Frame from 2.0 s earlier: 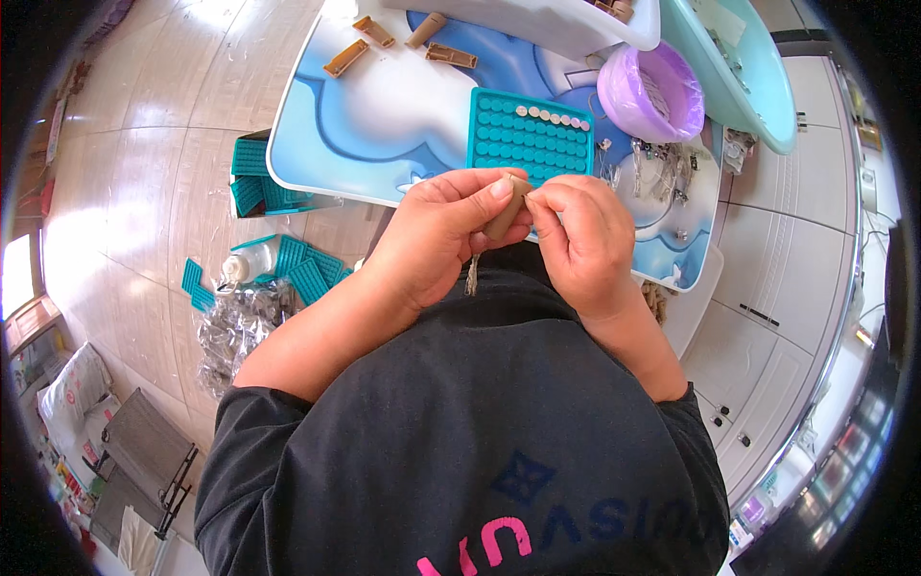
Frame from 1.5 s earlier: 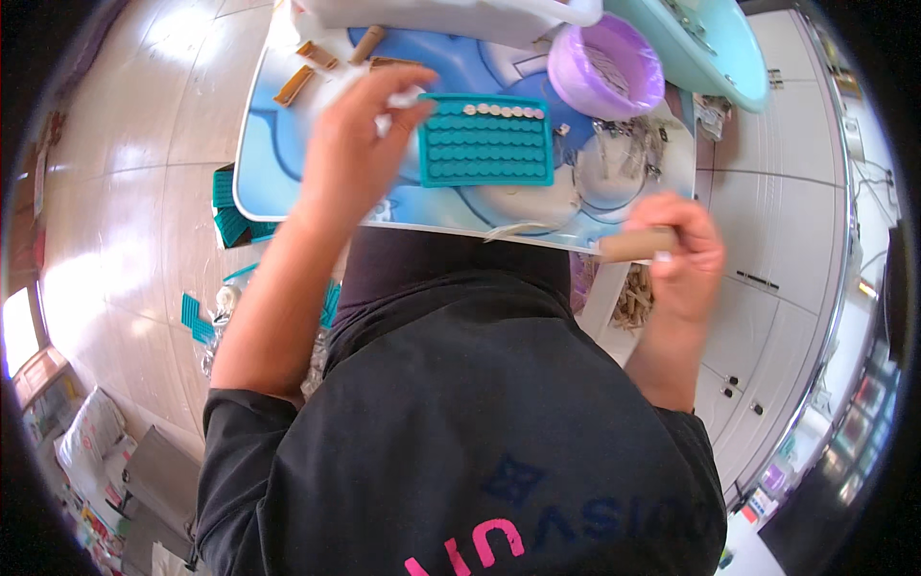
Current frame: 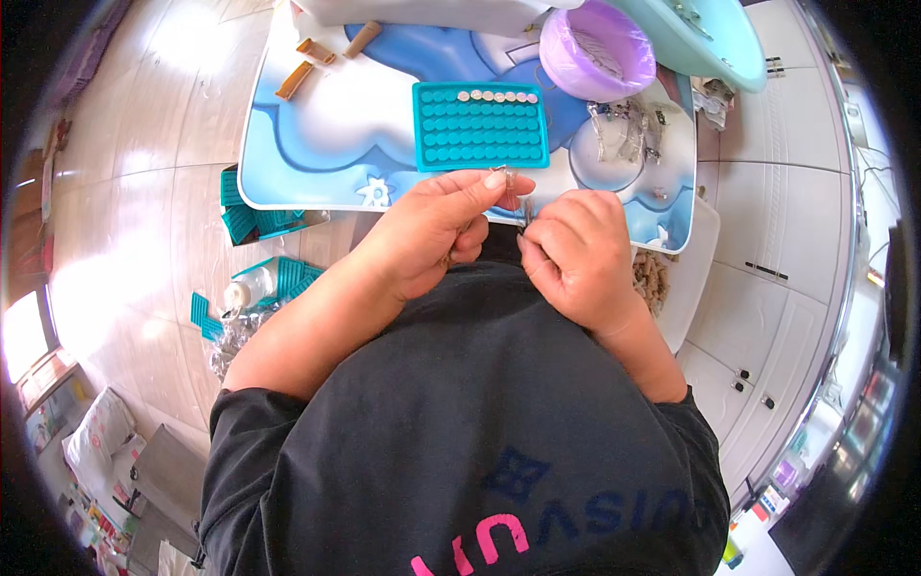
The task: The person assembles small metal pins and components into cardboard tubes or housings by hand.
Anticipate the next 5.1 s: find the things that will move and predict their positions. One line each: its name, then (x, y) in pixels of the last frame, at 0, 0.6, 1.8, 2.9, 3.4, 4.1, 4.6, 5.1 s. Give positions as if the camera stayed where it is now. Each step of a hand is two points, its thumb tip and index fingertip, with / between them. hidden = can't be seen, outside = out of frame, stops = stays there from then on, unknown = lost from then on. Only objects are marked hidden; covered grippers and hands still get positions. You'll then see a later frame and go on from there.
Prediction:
brown housing half: hidden hidden (433, 195) (481, 208) (457, 186) (446, 166) (449, 168) (452, 185)
LED wire bundle with circuit board: (524, 216) (471, 240) (447, 290) (437, 260) (428, 221) (463, 228) (449, 230) (457, 237)
left hand: (496, 178)/(524, 191) (481, 191)/(492, 211) (412, 139)/(451, 128) (463, 185)/(489, 160) (447, 165)/(462, 149) (428, 148)/(436, 126) (434, 152)/(446, 132) (444, 161)/(458, 141)
right hand: (529, 241)/(541, 236) (511, 212)/(515, 201) (469, 232)/(471, 230) (497, 180)/(503, 175) (469, 203)/(497, 149) (481, 210)/(492, 176) (468, 217)/(460, 197) (473, 204)/(473, 186)

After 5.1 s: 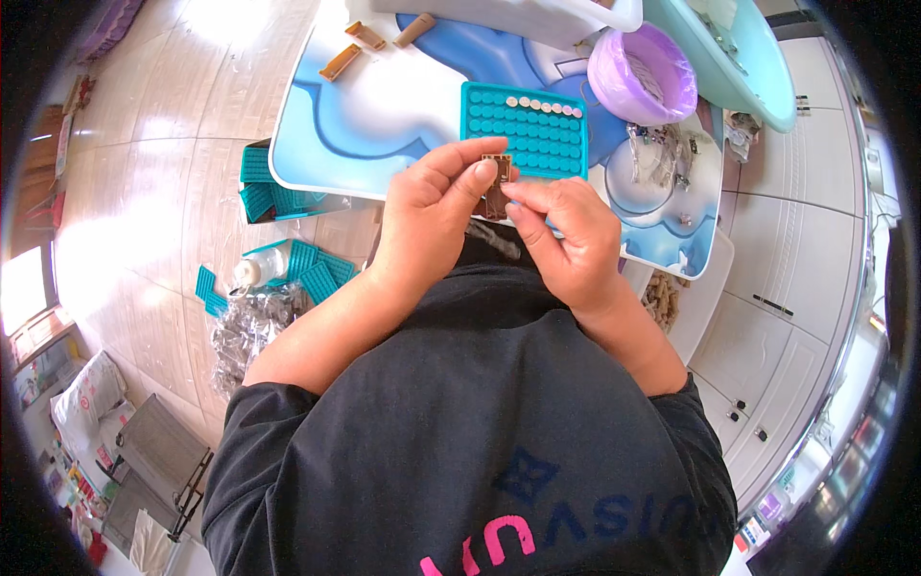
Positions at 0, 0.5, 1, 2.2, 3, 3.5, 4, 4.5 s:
brown housing half: (495, 187) (462, 165) (464, 155) (463, 158) (467, 158) (458, 159) (444, 158) (423, 154)
tan rounded housing cover: (414, 30) (414, 30) (414, 30) (414, 30) (414, 30) (414, 30) (414, 30) (418, 76)
LED wire bundle with circuit board: (494, 239) (461, 216) (457, 206) (455, 209) (457, 208) (456, 209) (452, 205) (438, 202)
silver button battery: (512, 101) (510, 102) (457, 130) hidden hidden hidden hidden hidden
silver button battery: (535, 104) hidden hidden hidden (466, 126) (449, 125) hidden hidden
left hand: (490, 162)/(504, 144) (449, 140)/(462, 130) (452, 130)/(466, 126) (450, 135)/(466, 129) (455, 133)/(470, 128) (449, 132)/(464, 127) (436, 130)/(455, 126) (410, 127)/(430, 119)
right hand: (514, 208)/(517, 191) (522, 109)/(525, 101) (476, 148)/(479, 133) (509, 132)/(508, 112) (482, 135)/(496, 126) (466, 145)/(472, 135) (439, 63)/(442, 48) (426, 93)/(426, 60)

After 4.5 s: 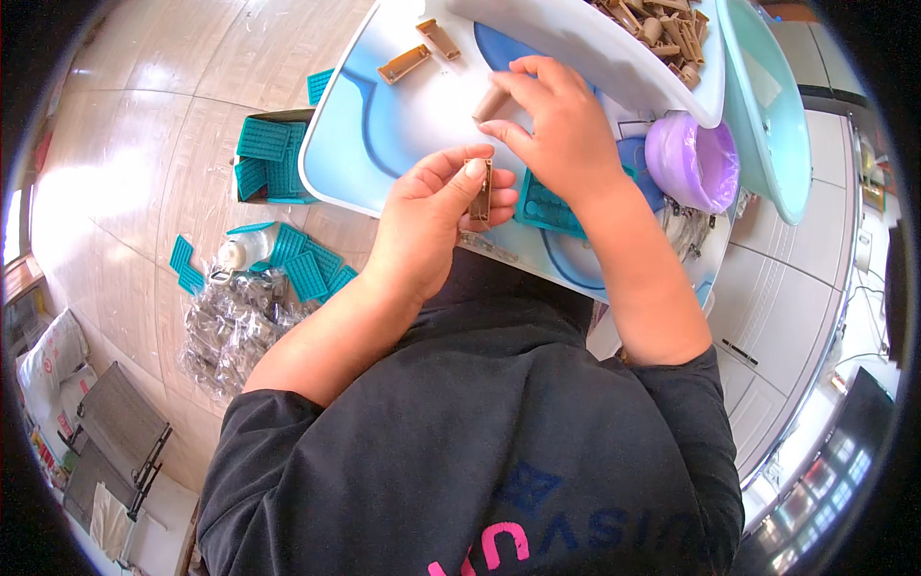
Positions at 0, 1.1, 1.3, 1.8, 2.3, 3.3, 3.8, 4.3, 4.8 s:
brown housing half: (481, 192) (535, 241) (538, 243) (572, 249) (604, 262) (599, 257) (601, 271) (573, 259) (569, 253)
tan rounded housing cover: (492, 102) (548, 245) (550, 248) (582, 248) (608, 260) (606, 255) (608, 268) (579, 257) (571, 254)
LED wire bundle with circuit board: (488, 246) (523, 296) (524, 296) (535, 277) (546, 258) (539, 290) (535, 306) (524, 291) (534, 302)
white plastic pull tab: hidden hidden hidden hidden hidden hidden hidden (705, 150) (713, 173)
left hand: (476, 161)/(493, 153) (531, 208)/(555, 199) (537, 213)/(559, 200) (569, 263)/(569, 195) (572, 281)/(574, 249) (591, 266)/(583, 253) (600, 265)/(607, 250) (582, 234)/(589, 223) (571, 227)/(583, 224)
right hand: (493, 122)/(502, 86) (551, 276)/(570, 212) (552, 277)/(574, 216) (576, 263)/(587, 216) (628, 267)/(621, 233) (608, 262)/(610, 237) (686, 147)/(683, 134) (712, 149)/(708, 141) (724, 170)/(715, 164)

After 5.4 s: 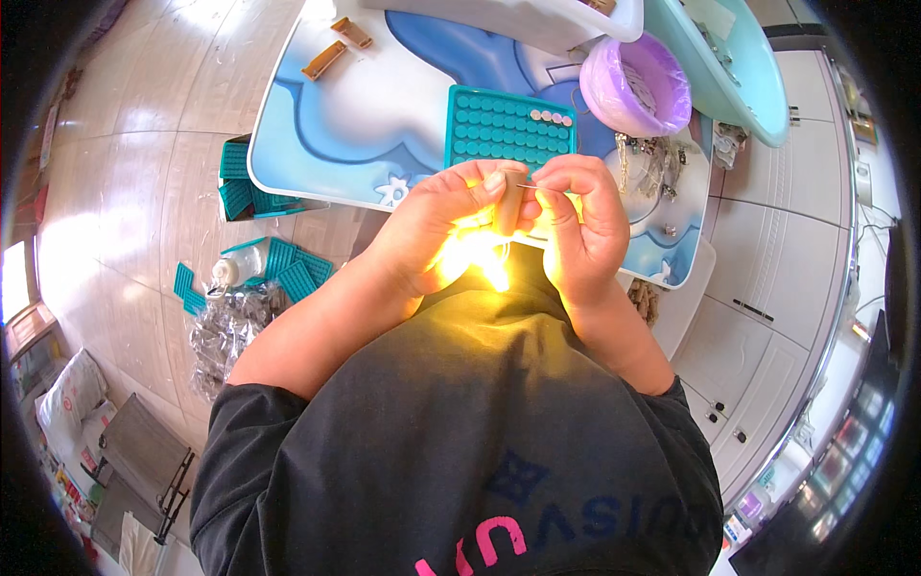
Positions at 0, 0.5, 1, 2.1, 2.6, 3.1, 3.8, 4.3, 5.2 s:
brown housing half: (508, 202) (511, 202) (512, 204) (506, 177) (501, 177) (508, 189) (734, 232) hidden hidden
tan rounded housing cover: (508, 200) (511, 200) (512, 202) (506, 174) (501, 172) (508, 184) (734, 232) hidden hidden
LED wire bundle with circuit board: (486, 262) (491, 269) (492, 269) (522, 236) (521, 245) (519, 246) (713, 279) hidden hidden
brown housing half: (351, 32) (351, 32) (351, 32) (351, 32) (351, 32) (351, 32) (356, 39) (449, 58) (446, 57)
left hand: (499, 169)/(525, 190) (500, 165)/(539, 176) (502, 170)/(526, 176) (483, 152)/(495, 139) (492, 164)/(491, 139) (498, 168)/(490, 156) (380, 59)/(363, 19) (433, 54)/(451, 26) outside
right hand: (541, 185)/(548, 184) (545, 184)/(547, 183) (531, 184)/(541, 181) (526, 213)/(529, 213) (528, 213)/(540, 217) (515, 209)/(533, 187) (730, 260)/(732, 246) (657, 314)/(659, 312) (681, 235)/(692, 228)

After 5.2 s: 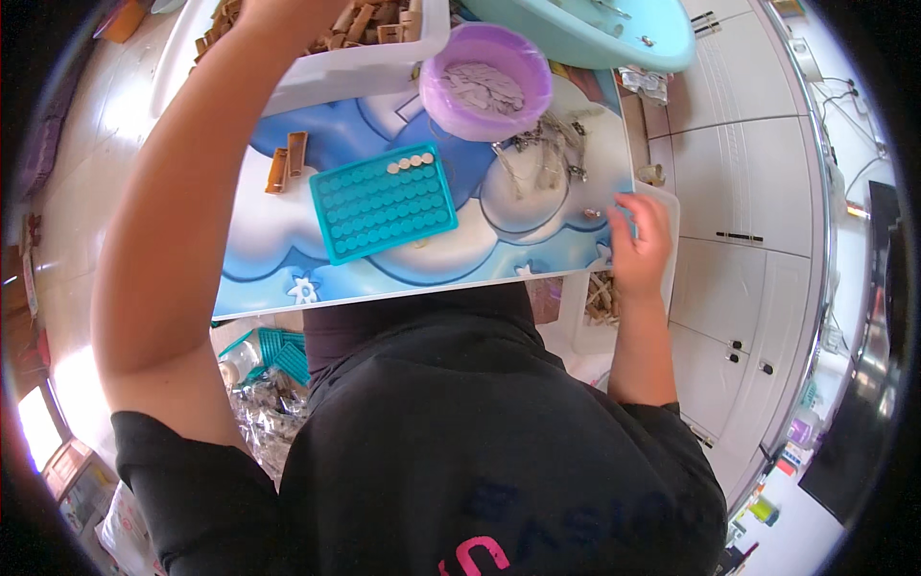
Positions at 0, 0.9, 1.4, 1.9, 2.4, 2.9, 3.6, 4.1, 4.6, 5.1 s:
brown housing half: hidden (414, 328) hidden hidden hidden hidden hidden (374, 294) hidden hidden
LED wire bundle with circuit board: hidden hidden hidden (624, 147) (596, 145) (525, 170) (478, 241) (409, 291) (398, 337) (408, 279)
left hand: outside (426, 316)/(454, 303) (451, 270)/(460, 254) (554, 202)/(543, 172) (576, 167)/(561, 161) (529, 194)/(516, 190) (441, 199)/(458, 212) (375, 233)/(400, 249) (394, 277)/(411, 266) (399, 286)/(396, 280)
right hand: (614, 211)/(623, 199) (635, 181)/(642, 171) (591, 159)/(599, 157) (638, 153)/(640, 156) (615, 159)/(622, 161) (545, 179)/(542, 168) (485, 237)/(484, 202) (469, 253)/(463, 241) (419, 284)/(396, 224) (425, 281)/(423, 258)

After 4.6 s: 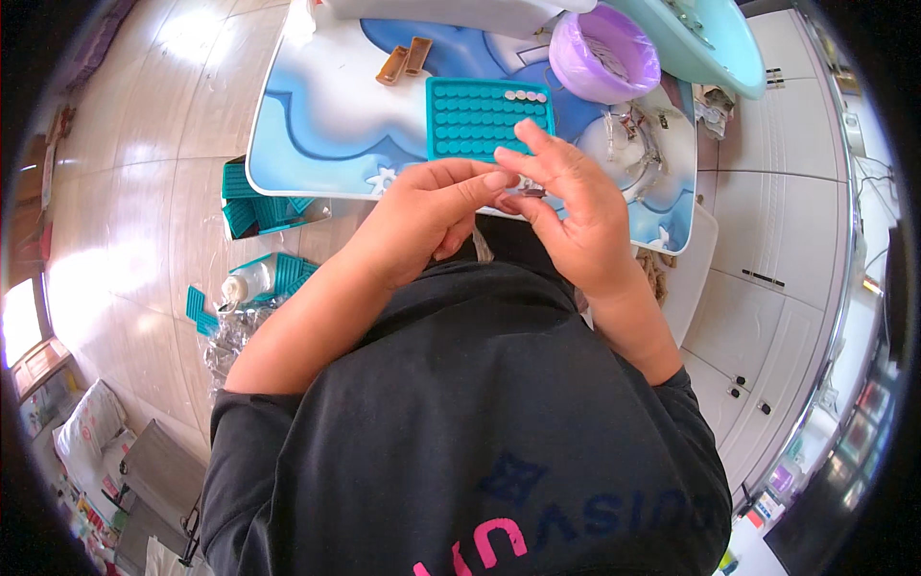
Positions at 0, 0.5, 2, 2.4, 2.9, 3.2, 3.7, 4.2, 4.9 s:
brown housing half: hidden hidden hidden hidden (451, 170) (462, 174) (466, 198) stops
LED wire bundle with circuit board: (484, 245) (506, 190) (541, 279) (480, 259) (494, 330) (474, 305) (463, 262) stops
left hand: (500, 179)/(509, 181) (497, 193)/(492, 189) (509, 190)/(517, 195) (479, 159)/(483, 167) (413, 127)/(462, 132) (435, 149)/(464, 143) (454, 162)/(483, 152) (459, 166)/(479, 156) (466, 173)/(478, 155)
right hand: (517, 197)/(525, 125) (523, 197)/(529, 172) (523, 167)/(522, 161) (517, 180)/(522, 171) (474, 223)/(473, 215) (481, 213)/(482, 205) (484, 165)/(484, 154) (482, 174)/(485, 165) (489, 176)/(498, 171)

